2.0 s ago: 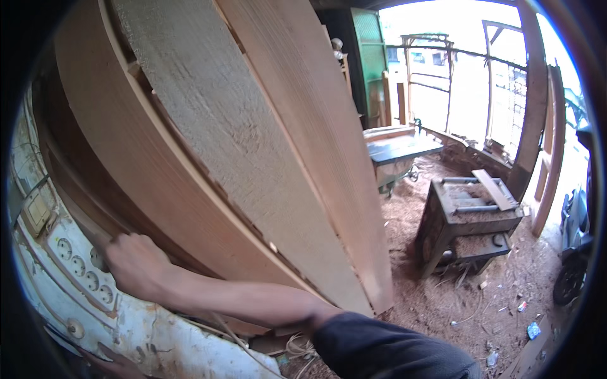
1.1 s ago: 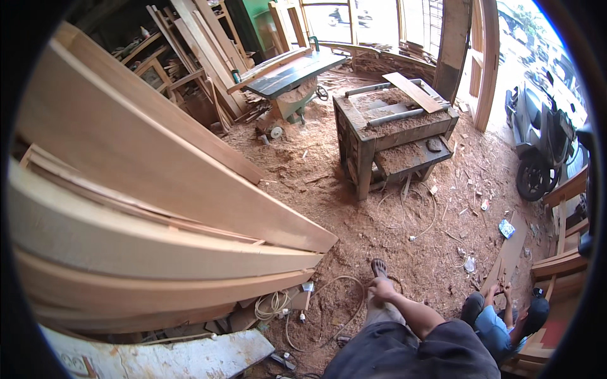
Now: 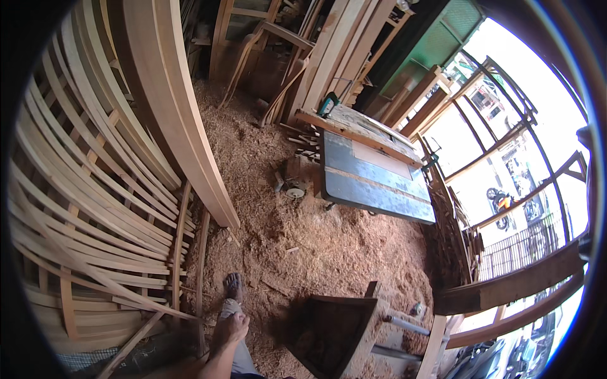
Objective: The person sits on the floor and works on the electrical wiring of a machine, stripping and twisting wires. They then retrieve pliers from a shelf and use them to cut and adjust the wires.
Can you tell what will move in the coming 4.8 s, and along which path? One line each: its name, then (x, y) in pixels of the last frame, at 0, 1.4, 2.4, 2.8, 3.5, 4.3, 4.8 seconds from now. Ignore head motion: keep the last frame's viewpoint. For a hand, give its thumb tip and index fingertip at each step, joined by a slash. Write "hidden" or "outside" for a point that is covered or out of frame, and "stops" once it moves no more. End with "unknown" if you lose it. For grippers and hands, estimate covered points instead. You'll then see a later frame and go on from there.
left hand: (245, 319)/(241, 319) (244, 183)/(240, 178) (232, 155)/(231, 153) (221, 142)/(217, 135) (239, 139)/(237, 134) (267, 141)/(268, 138) (260, 143)/(261, 141)
right hand: outside/(274, 378) (293, 237)/(295, 238) (265, 180)/(265, 179) (261, 155)/(264, 158) (260, 154)/(261, 160) (271, 155)/(273, 157) (288, 137)/(289, 140)

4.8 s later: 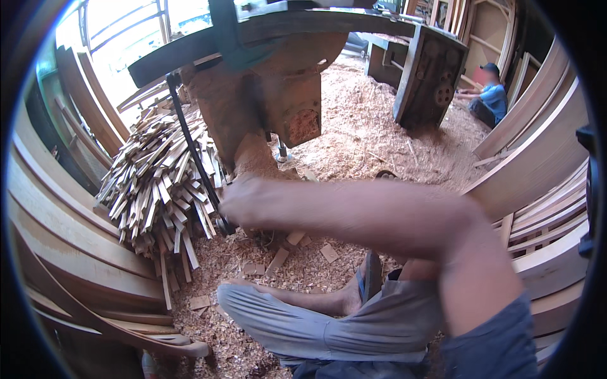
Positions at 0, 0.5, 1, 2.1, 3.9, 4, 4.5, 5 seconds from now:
grey cylindrical capacitor: (318, 219) (318, 219) (318, 225) (329, 221) (306, 237) (305, 234) (306, 235) (296, 229)
left hand: (234, 329)/(228, 331) (238, 339)/(236, 342) (237, 312)/(238, 313) (275, 260)/(276, 265) (314, 243)/(299, 235) (313, 241)/(298, 233) (313, 240)/(298, 232) (299, 231)/(289, 227)
right hand: (239, 218)/(244, 214) (331, 193)/(327, 184) (319, 236)/(323, 218) (336, 223)/(324, 225) (318, 208)/(318, 211) (317, 204)/(317, 208) (307, 198)/(307, 204) (303, 196)/(303, 202)

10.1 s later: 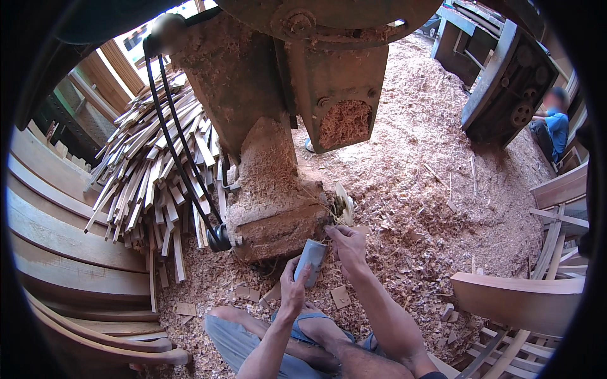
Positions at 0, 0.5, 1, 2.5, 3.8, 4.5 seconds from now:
left hand: (309, 263)/(307, 257) (308, 263)/(307, 257) (308, 263)/(307, 257) (322, 270)/(308, 255) (323, 270)/(311, 257) (327, 272)/(310, 257)
right hand: (328, 225)/(326, 231) (328, 225)/(326, 231) (328, 225)/(326, 232) (334, 227)/(336, 234) (339, 230)/(337, 233) (341, 231)/(339, 234)

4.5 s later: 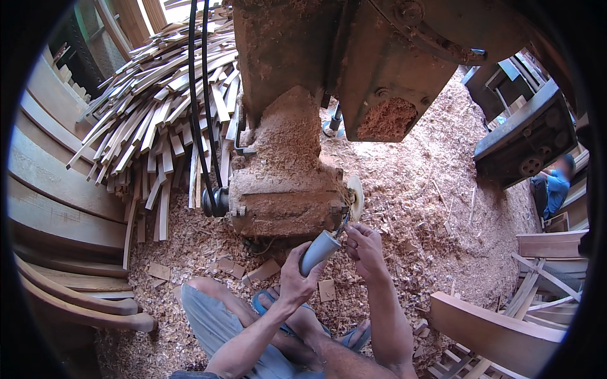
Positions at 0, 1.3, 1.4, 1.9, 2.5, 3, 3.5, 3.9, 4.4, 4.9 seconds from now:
grey cylindrical capacitor: (319, 252) (314, 251) (311, 251) (305, 247) (300, 239) (301, 224) (295, 207) (298, 209) (295, 220) (296, 223)
thin yellowish string: hidden hidden hidden (343, 210) (334, 216) (339, 207) (316, 203) (306, 209) (308, 214) (308, 214)
left hand: (324, 263)/(310, 243) (318, 257)/(308, 244) (314, 254)/(305, 242) (303, 247)/(302, 239) (299, 239)/(298, 233) (302, 224)/(296, 215) (298, 204)/(290, 202) (289, 204)/(280, 199) (276, 230)/(275, 221) (279, 251)/(276, 239)
right hand: (348, 225)/(345, 227) (339, 225)/(336, 229) (338, 225)/(334, 229) (356, 227)/(354, 223) (341, 229)/(344, 221) (348, 214)/(347, 216) (321, 211)/(321, 212) (301, 238)/(303, 229) (296, 259)/(297, 247) (318, 261)/(318, 253)

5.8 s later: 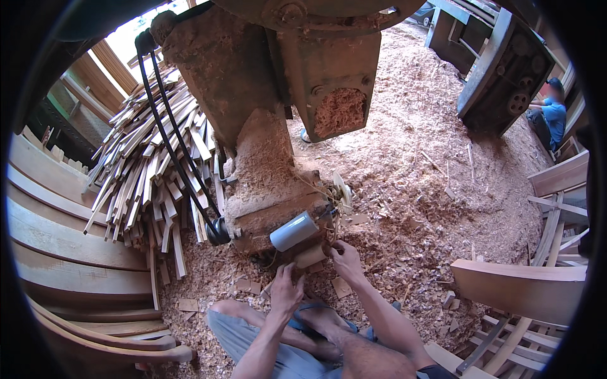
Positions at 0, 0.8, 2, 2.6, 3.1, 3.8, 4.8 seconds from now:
grey cylindrical capacitor: (294, 231) (294, 231) (328, 248) (338, 247) (343, 242) (341, 240) (322, 250)
left hand: (303, 276)/(294, 262) (312, 279)/(304, 264) (337, 264)/(316, 246) (346, 273)/(334, 255) (337, 275)/(331, 261) (313, 276)/(303, 257) (308, 283)/(300, 265)
right hand: (329, 247)/(330, 245) (331, 253)/(332, 251) (342, 244)/(337, 244) (351, 235)/(344, 238) (355, 229)/(351, 231) (332, 252)/(343, 229) (313, 260)/(331, 248)

